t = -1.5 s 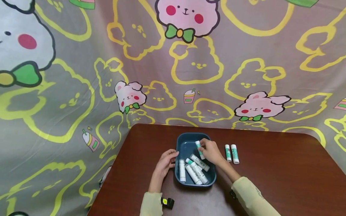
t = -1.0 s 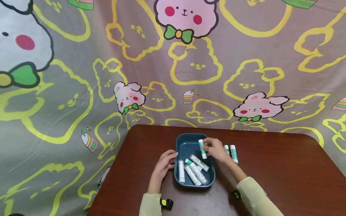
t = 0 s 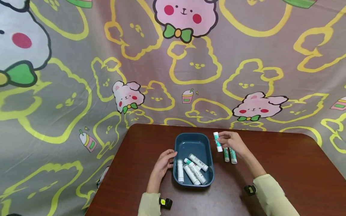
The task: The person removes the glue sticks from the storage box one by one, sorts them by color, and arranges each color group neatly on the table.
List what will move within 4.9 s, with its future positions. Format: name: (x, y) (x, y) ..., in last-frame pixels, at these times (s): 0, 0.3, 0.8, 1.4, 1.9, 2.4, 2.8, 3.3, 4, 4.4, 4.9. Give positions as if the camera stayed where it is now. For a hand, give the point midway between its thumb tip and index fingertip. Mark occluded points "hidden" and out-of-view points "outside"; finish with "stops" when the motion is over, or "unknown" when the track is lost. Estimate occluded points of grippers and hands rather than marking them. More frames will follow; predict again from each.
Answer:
green-label glue stick: (218, 142) (222, 142) (229, 144) (239, 146) (244, 149) (244, 153) (242, 153) (241, 154) (239, 153) stops
right hand: (217, 137) (221, 137) (229, 139) (238, 141) (244, 146) (244, 149) (243, 150) (241, 151) (241, 151) (248, 148) (245, 140)

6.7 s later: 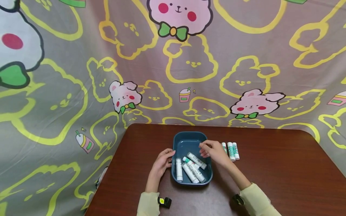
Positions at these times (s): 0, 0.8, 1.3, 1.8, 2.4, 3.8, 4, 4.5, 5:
green-label glue stick: (190, 162) (190, 162) (190, 162) (190, 162) (190, 162) (191, 158) (192, 156) (196, 152) (207, 149)
white glue stick: (197, 160) (197, 160) (198, 159) (196, 158) (197, 150) (199, 152) stops
right hand: (200, 146) (192, 155) (191, 153) (190, 154) (191, 154) (190, 159) (190, 156) (194, 150) (204, 146)

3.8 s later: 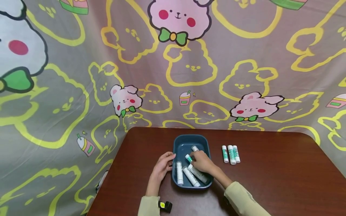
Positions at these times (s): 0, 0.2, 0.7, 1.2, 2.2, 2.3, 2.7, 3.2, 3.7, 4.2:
green-label glue stick: (191, 161) (192, 159) (197, 155) (207, 151) (226, 148) (228, 147) (235, 148) (244, 149) (251, 153) (250, 156)
right hand: (191, 161) (190, 159) (195, 152) (205, 149) (225, 145) (227, 145) (234, 146) (244, 147) (251, 150) (251, 153)

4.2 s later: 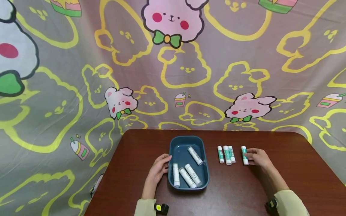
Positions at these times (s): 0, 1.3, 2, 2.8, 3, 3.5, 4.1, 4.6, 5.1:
green-label glue stick: (245, 155) (236, 154) stops
white glue stick: (195, 156) (195, 156) (195, 156) (195, 156) (195, 156) (195, 156) (193, 155) (190, 157) (186, 158)
right hand: (246, 153) (246, 148) (233, 141) (205, 147) (201, 149) (196, 149) (188, 151) (187, 154) (185, 160)

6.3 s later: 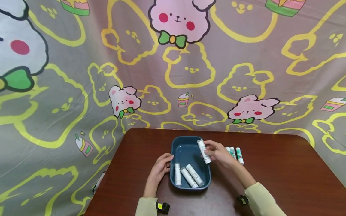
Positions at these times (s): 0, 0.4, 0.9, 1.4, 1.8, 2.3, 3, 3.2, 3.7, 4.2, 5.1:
white glue stick: (204, 151) (210, 151) (217, 152) (221, 157) (221, 163) (219, 170) (220, 173) (220, 173) (219, 172) (222, 172) (222, 172)
right hand: (203, 147) (210, 147) (216, 148) (220, 153) (221, 159) (219, 166) (219, 170) (219, 170) (218, 171) (220, 169) (195, 162)

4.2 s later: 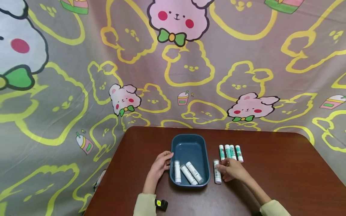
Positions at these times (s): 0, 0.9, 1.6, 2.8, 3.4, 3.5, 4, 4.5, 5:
right hand: (219, 167) (195, 160) (189, 168) (193, 172) (193, 171) (192, 171) (187, 169) (186, 168) (189, 162)

